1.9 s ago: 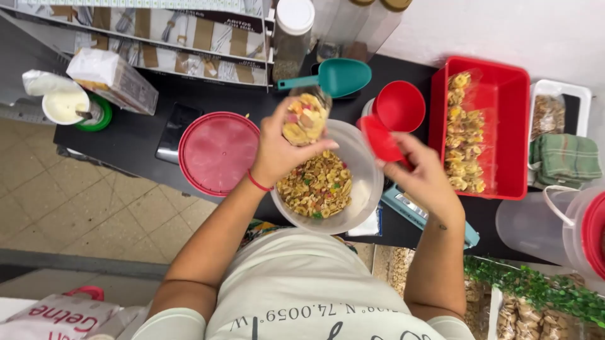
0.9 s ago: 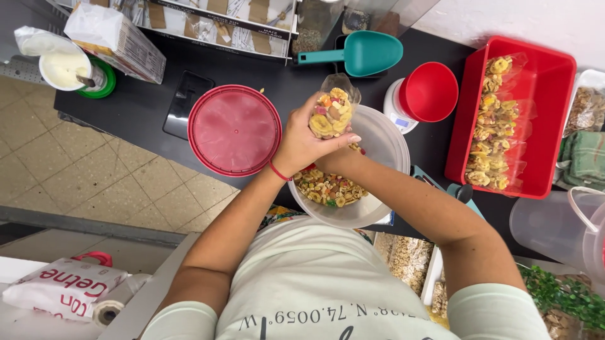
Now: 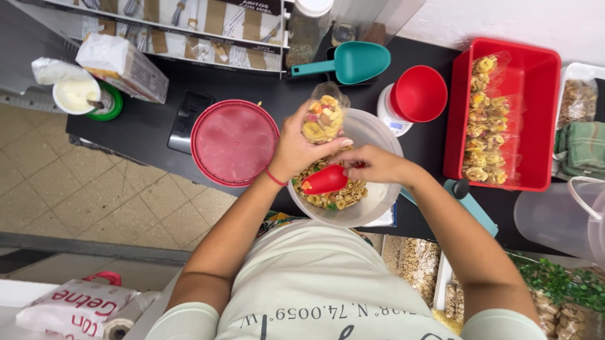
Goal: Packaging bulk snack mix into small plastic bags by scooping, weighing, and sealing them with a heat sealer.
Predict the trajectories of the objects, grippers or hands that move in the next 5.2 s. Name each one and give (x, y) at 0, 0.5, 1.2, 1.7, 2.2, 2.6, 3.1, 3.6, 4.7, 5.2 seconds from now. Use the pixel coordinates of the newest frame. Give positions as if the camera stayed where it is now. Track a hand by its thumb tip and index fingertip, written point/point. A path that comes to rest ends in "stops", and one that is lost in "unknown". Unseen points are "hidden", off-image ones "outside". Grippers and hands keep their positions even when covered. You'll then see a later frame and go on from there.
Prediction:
small red scoop: (327, 179) (418, 148) (406, 152) (394, 166) (392, 175) (388, 181) (378, 192) (384, 189) (424, 216) (526, 256)
small clear snack bag: (323, 116) (339, 137) (340, 139) (369, 137) (357, 146) (354, 145) (356, 151) (362, 169) (407, 195) (601, 126)
left hand: (349, 142)/(332, 109) (348, 153)/(341, 121) (373, 166)/(354, 125) (405, 166)/(383, 107) (406, 172)/(394, 110) (389, 180)/(361, 87) (383, 181)/(361, 89) (392, 201)/(395, 140) (434, 199)/(449, 194) outside
right hand: (346, 174)/(334, 169) (454, 148)/(431, 125) (419, 164)/(405, 139) (359, 175)/(350, 168) (359, 164)/(356, 145) (356, 178)/(350, 159) (353, 185)/(348, 161) (356, 182)/(342, 165) (399, 200)/(400, 185) (502, 245)/(488, 223)

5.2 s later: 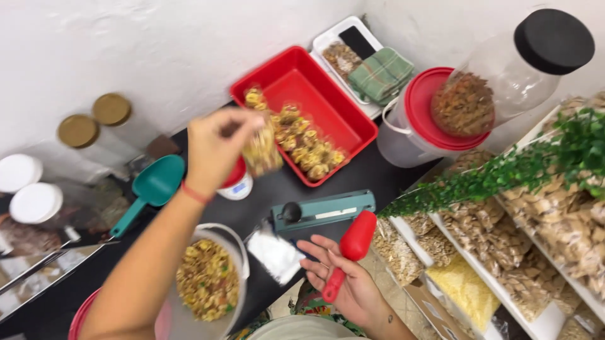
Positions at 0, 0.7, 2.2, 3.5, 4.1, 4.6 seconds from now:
small red scoop: (355, 242) (397, 190) (355, 174) (318, 218) (306, 230) (304, 275)
small clear snack bag: (262, 148) (282, 110) hidden hidden hidden hidden
small clear snack bag: hidden hidden hidden (290, 243) (273, 276) (255, 309)
left hand: (260, 121)/(260, 121) (280, 102)/(279, 105) (284, 275)/(277, 262) (288, 272)/(278, 252) (246, 282)/(246, 273) (233, 323)/(226, 329)
right hand: (329, 252)/(313, 240) (378, 200)/(363, 193) (340, 193)/(332, 191) (297, 245)/(289, 213) (282, 257)/(289, 254) (276, 290)/(284, 288)

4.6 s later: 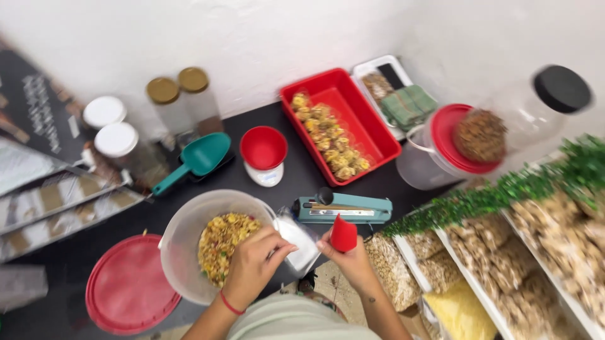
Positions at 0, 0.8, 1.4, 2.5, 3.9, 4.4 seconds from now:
small red scoop: (343, 234) (366, 316) outside outside (264, 225) (246, 207)
small clear snack bag: (304, 249) (321, 329) outside outside (224, 242) (177, 228)
left hand: (295, 247)/(288, 251) (321, 335)/(317, 328) outside outside (213, 256)/(215, 250) (167, 238)/(163, 233)
right hand: (317, 244)/(323, 244) (325, 325)/(325, 309) outside outside (239, 254)/(242, 245) (243, 226)/(239, 200)

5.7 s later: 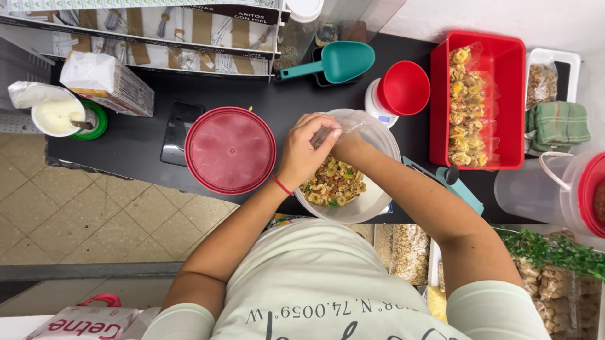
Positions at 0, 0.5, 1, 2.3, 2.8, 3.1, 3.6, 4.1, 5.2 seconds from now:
small red scoop: hidden hidden hidden (331, 179) (341, 175) (355, 177) (413, 177) (399, 173) (395, 157)
small clear snack bag: (346, 127) (356, 131) (355, 134) (349, 129) (354, 128) (345, 130) (356, 157) (364, 161) (367, 164)
left hand: (337, 131)/(338, 130) (343, 129)/(341, 130) (342, 131)/(339, 131) (340, 131)/(338, 132) (342, 131)/(340, 130) (342, 128)/(344, 126) (341, 152)/(344, 150) (352, 160)/(359, 159) (367, 175)/(371, 122)
right hand: (339, 149)/(334, 154) (361, 162)/(352, 164) (362, 176)/(348, 176) (349, 179)/(333, 175) (362, 182)/(351, 163) (372, 184)/(364, 165) (432, 193)/(428, 168) (418, 186)/(414, 163) (397, 154)/(403, 128)

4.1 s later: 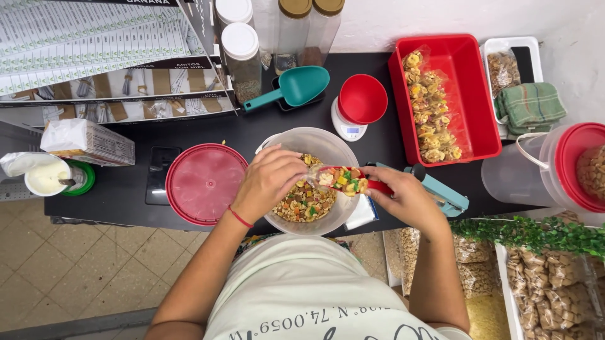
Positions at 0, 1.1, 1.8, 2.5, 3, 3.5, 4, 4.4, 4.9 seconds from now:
small red scoop: (347, 179) (341, 165) (329, 177) (369, 157) (304, 177) (290, 190) (296, 197) (305, 208) (313, 197)
small clear snack bag: (313, 174) (315, 176) (304, 189) (291, 168) (278, 147) (277, 148) (286, 152) stops
left hand: (302, 175)/(307, 172) (321, 186)/(308, 138) (308, 212)/(315, 177) (306, 188)/(301, 160) (289, 158)/(280, 128) (292, 159)/(281, 127) (298, 164)/(287, 129) stops
right hand: (365, 189)/(359, 168) (340, 162)/(344, 137) (327, 182)/(309, 175) (407, 175)/(388, 156) (315, 172)/(311, 171) (291, 187)/(289, 186) (303, 203)/(291, 202) (320, 199)/(304, 200) (330, 200)/(319, 183)

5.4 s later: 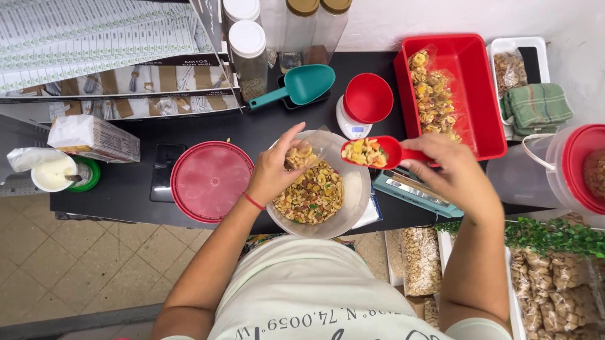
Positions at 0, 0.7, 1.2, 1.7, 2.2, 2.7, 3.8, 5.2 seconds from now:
small red scoop: (376, 153) (333, 146) (367, 109) (371, 146) (345, 139) (317, 156) hidden (332, 188)
small clear snack bag: (301, 155) (305, 159) (302, 157) (314, 151) (329, 180) (279, 148) (293, 156) (288, 153)
left hand: (308, 168)/(302, 123) (304, 171)/(307, 129) (310, 173)/(303, 141) (330, 179)/(314, 135) (334, 195)/(340, 152) (298, 159)/(275, 124) (310, 168)/(296, 132) (307, 163)/(289, 128)
right hand: (402, 164)/(396, 149) (357, 143)/(364, 139) (418, 118)/(406, 110) (360, 173)/(348, 169) (336, 172)/(327, 163) (326, 175)/(317, 165) (307, 171)/(307, 168) (352, 200)/(346, 185)

